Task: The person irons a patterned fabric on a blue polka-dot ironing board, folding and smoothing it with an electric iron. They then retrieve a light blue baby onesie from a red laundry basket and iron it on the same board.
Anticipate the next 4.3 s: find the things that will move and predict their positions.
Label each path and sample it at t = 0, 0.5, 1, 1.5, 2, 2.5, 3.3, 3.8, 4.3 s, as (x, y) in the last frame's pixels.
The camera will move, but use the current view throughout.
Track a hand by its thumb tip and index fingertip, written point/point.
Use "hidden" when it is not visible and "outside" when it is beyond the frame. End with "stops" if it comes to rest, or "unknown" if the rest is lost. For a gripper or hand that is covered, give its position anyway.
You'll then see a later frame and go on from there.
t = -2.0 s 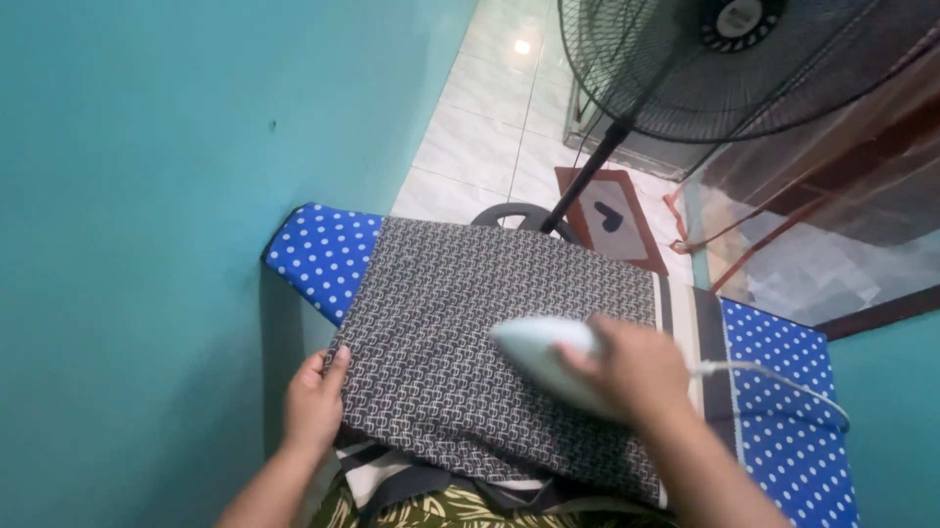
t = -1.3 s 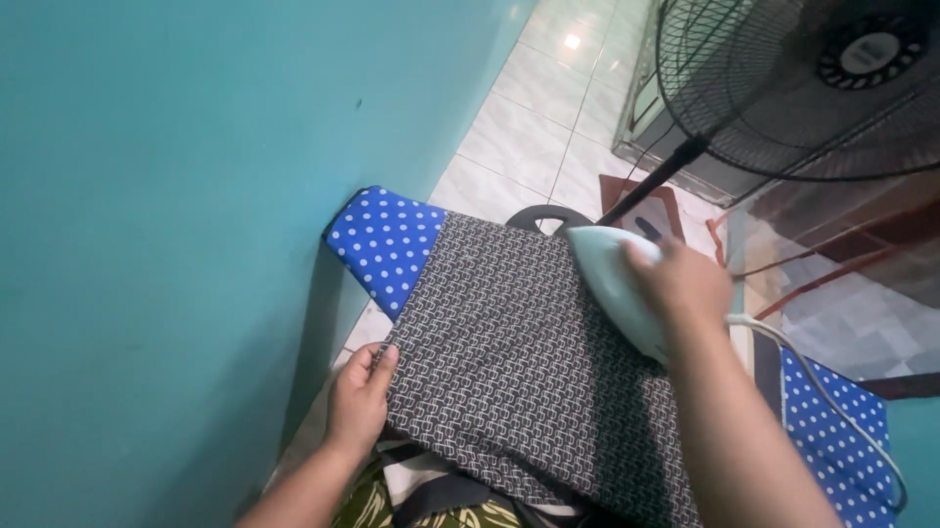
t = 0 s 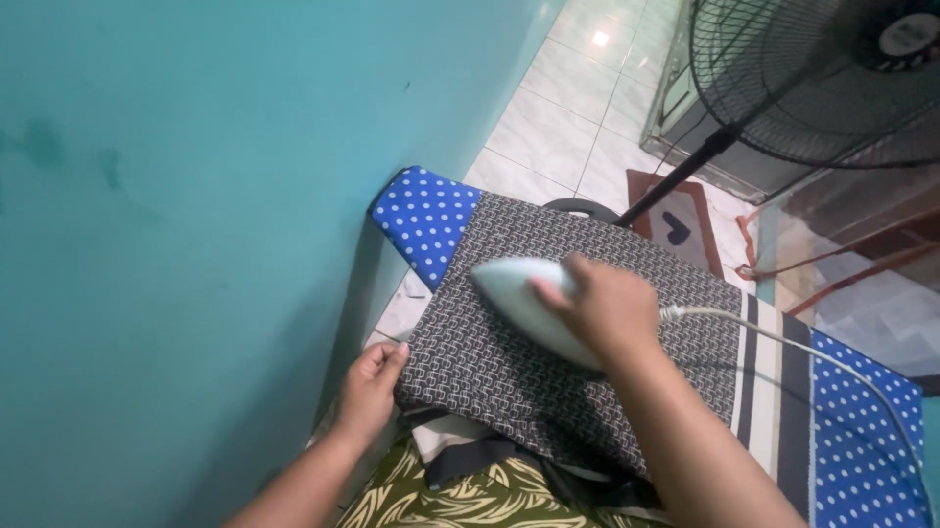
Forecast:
light blue electric iron: (540, 308) (540, 376) (783, 408) (759, 430) outside (930, 463) (930, 463) (778, 374) (511, 266)
patterned fabric with striped border: (587, 378) (604, 326) (600, 343) (605, 341) (642, 347) (640, 327) (625, 344) (617, 346) (612, 327)
left hand: (403, 349)/(407, 365) (404, 343)/(410, 355) (409, 327)/(420, 333) (463, 286)/(456, 262) (536, 220)/(541, 218) (567, 135)/(564, 137) (470, 325)/(453, 314) (440, 328)/(440, 337) (428, 326)/(427, 336)
right hand: (531, 286)/(566, 282) (543, 370)/(580, 353) (801, 368)/(843, 377) (791, 403)/(823, 431) (907, 360)/(931, 371) (861, 303)/(844, 303) (838, 370)/(923, 393) (808, 342)/(835, 353) (509, 246)/(545, 249)

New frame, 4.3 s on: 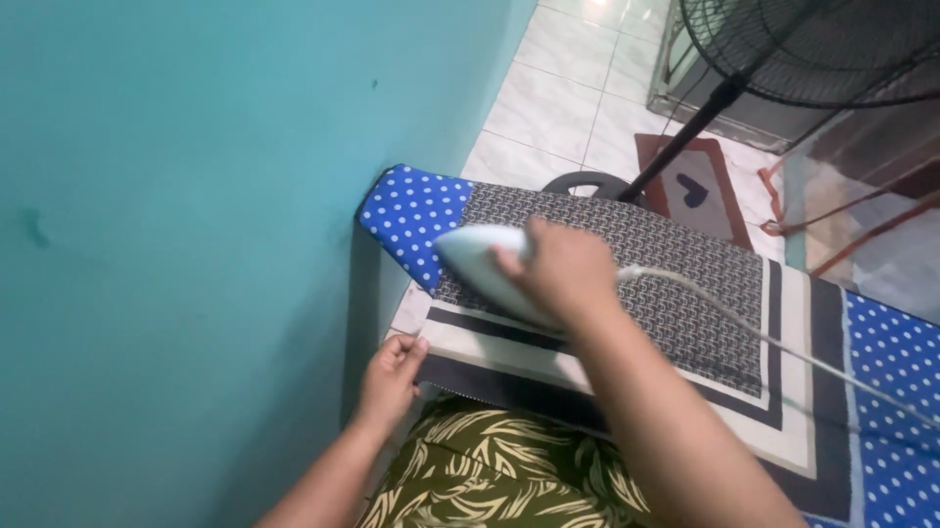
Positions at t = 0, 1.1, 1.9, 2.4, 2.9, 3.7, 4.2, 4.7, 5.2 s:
light blue electric iron: (499, 271) (792, 450) (845, 447) (646, 383) (478, 326) (821, 474) (545, 301) (526, 320) (839, 471)
patterned fabric with striped border: (624, 323) (622, 312) (646, 325) (638, 309) (644, 344) (647, 324) (666, 298) (666, 298) (641, 317)
left hand: (423, 342)/(424, 352) (416, 334)/(418, 340) (554, 249)/(516, 200) (415, 300)/(395, 284) (397, 332)/(430, 345) (562, 278)/(532, 224) (394, 265)/(392, 245) (396, 279)/(405, 277) (456, 298)/(452, 298)
right hand: (493, 250)/(536, 247) (800, 438)/(834, 427) (844, 419)/(885, 432) (648, 385)/(691, 376) (479, 312)/(524, 305) (841, 463)/(888, 477) (544, 300)/(588, 300) (531, 327)/(574, 321) (847, 441)/(898, 456)

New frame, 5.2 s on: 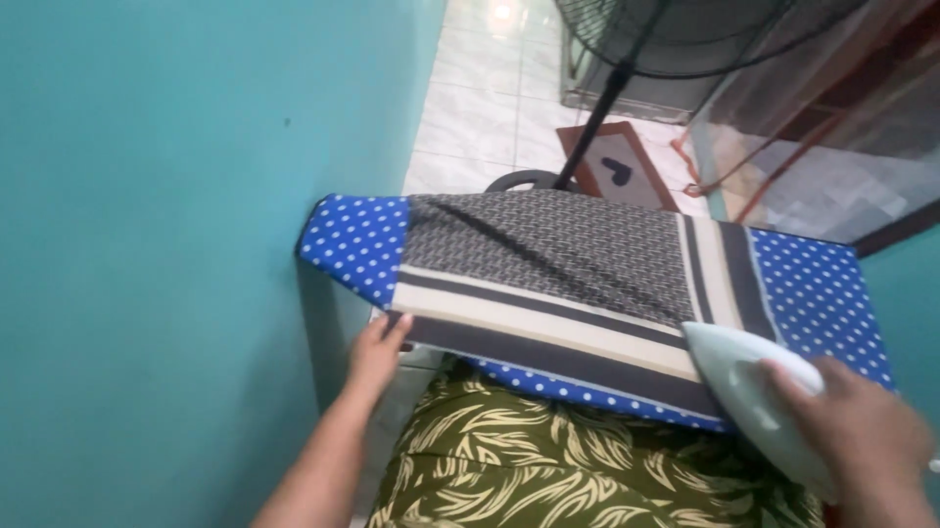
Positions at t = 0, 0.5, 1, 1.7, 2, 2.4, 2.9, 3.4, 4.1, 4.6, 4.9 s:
light blue electric iron: (764, 396) (853, 319) (880, 310) stops
patterned fabric with striped border: (576, 296) (662, 323) (598, 295) (628, 417) (621, 394) (590, 348) (612, 387) (644, 443) (633, 369) (625, 357) (627, 352)
left hand: (408, 315)/(405, 316) (374, 362)/(381, 358) (382, 315)/(390, 315) outside (410, 259)/(440, 235) (431, 297)/(420, 265) (393, 473)/(426, 435) (377, 333)/(368, 309) (490, 251)/(472, 239) (490, 235)/(495, 222) (477, 238)/(459, 192)
right hand: (772, 370)/(816, 373) (862, 297)/(904, 271) (766, 358)/(752, 340) outside (884, 364)/(874, 343) (757, 338)/(760, 321) (849, 484)/(832, 469) outside (816, 368)/(839, 357) (776, 367)/(769, 332) (775, 369)/(784, 358)

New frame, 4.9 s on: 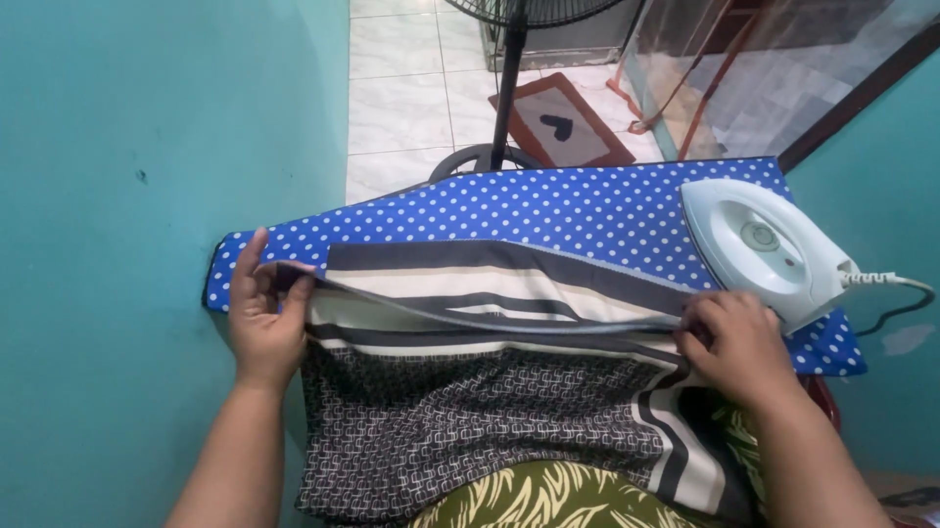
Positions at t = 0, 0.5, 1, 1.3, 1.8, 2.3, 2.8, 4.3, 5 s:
patterned fabric with striped border: (499, 374) (502, 378) (511, 370) (512, 369) (546, 333) (560, 312) (497, 290) (493, 303) (484, 313)
left hand: (308, 283)/(265, 238) (300, 296)/(281, 263) (340, 270)/(325, 244) (346, 264)/(334, 244) (181, 150)/(162, 141) (132, 77)/(48, 18) (295, 152)/(273, 131) (258, 343)/(267, 341) (290, 333)/(284, 298)
right hand: (681, 335)/(689, 320) (724, 322)/(718, 304) (711, 300)/(711, 285) (683, 307)/(692, 303) (910, 248)/(910, 217) outside (660, 143)/(663, 134) (721, 324)/(726, 328) (704, 329)/(740, 277)

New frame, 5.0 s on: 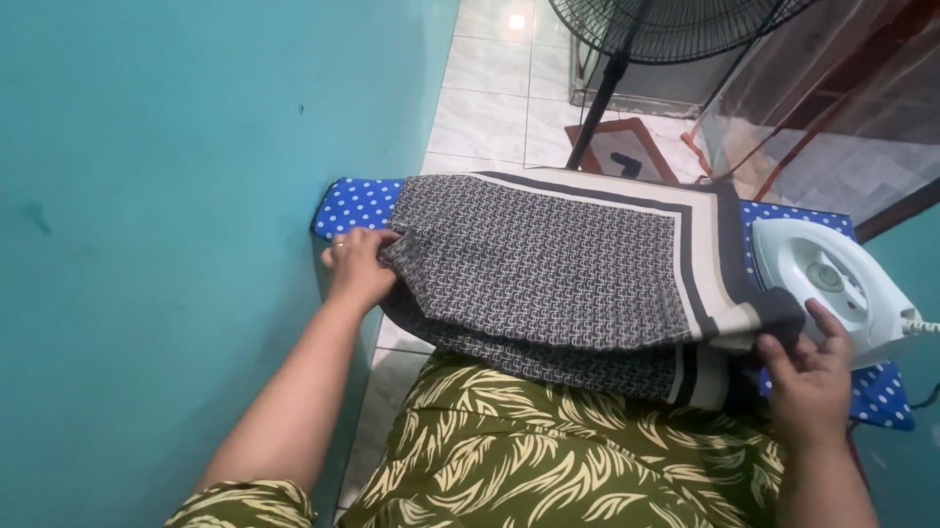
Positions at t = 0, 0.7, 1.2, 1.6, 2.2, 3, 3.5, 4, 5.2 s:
patterned fabric with striped border: (566, 286) (566, 280) (553, 278) (578, 286) (545, 313) (543, 314) (538, 315) (537, 335) (560, 303)
left hand: (387, 267)/(391, 236) (392, 257)/(386, 249) (369, 261)/(367, 235) (335, 321)/(344, 274) (324, 343)/(326, 308) (322, 406)/(327, 341) (312, 385)/(323, 367) (293, 414)/(303, 405) (438, 189)/(426, 185)
right hand: (766, 343)/(809, 304) (743, 378)/(790, 324) (765, 332)/(798, 292) (837, 392)/(829, 333) (748, 458)/(756, 371) outside/(721, 496) (800, 438)/(780, 424) (849, 499)/(850, 483) (746, 257)/(750, 244)

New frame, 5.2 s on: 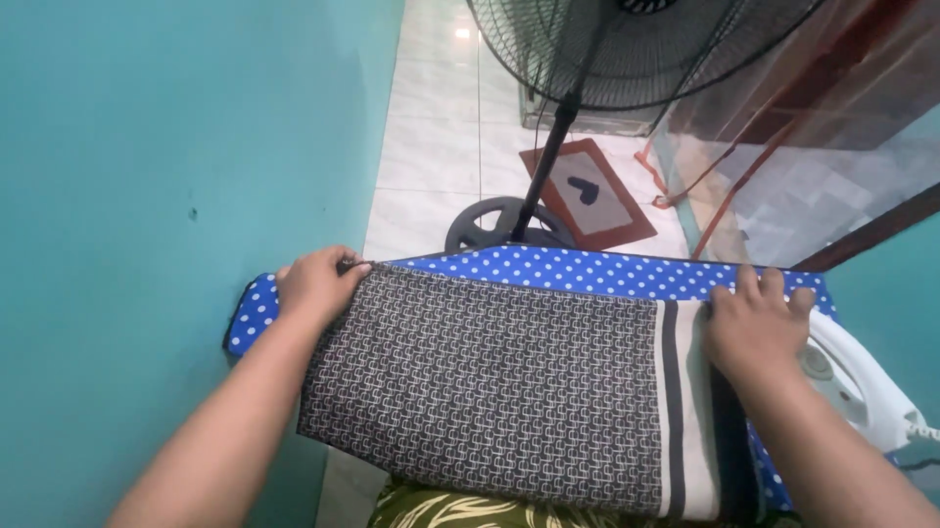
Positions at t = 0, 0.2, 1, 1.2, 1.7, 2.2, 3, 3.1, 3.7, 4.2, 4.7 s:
light blue electric iron: (855, 381) (855, 381) (855, 381) (855, 381) (855, 381) (806, 360) (617, 309) (606, 352) (542, 341) (455, 523) (371, 357)
patterned fabric with striped border: (521, 389) (525, 391) (520, 343) (489, 355) (519, 350) (512, 344) (480, 355) (477, 354) (469, 370) (468, 362) (432, 401)
left hand: (367, 267)/(353, 260) (381, 274)/(350, 254) (295, 235)/(275, 213) (330, 265)/(290, 239) (326, 413)/(311, 409) (317, 432)/(332, 442) (288, 463)/(285, 429) (283, 462)/(288, 428) (296, 482)/(284, 427) (296, 491)/(282, 431) (288, 500)/(273, 438)
right hand: (718, 314)/(720, 296) (701, 318)/(682, 282) (718, 245)/(696, 221) (629, 252)/(636, 213) (615, 361)/(638, 311) (816, 335)/(827, 341) (625, 259)/(662, 254) (622, 308)/(654, 289) (559, 271)/(603, 268) (522, 464)/(553, 421) (425, 277)/(475, 273)

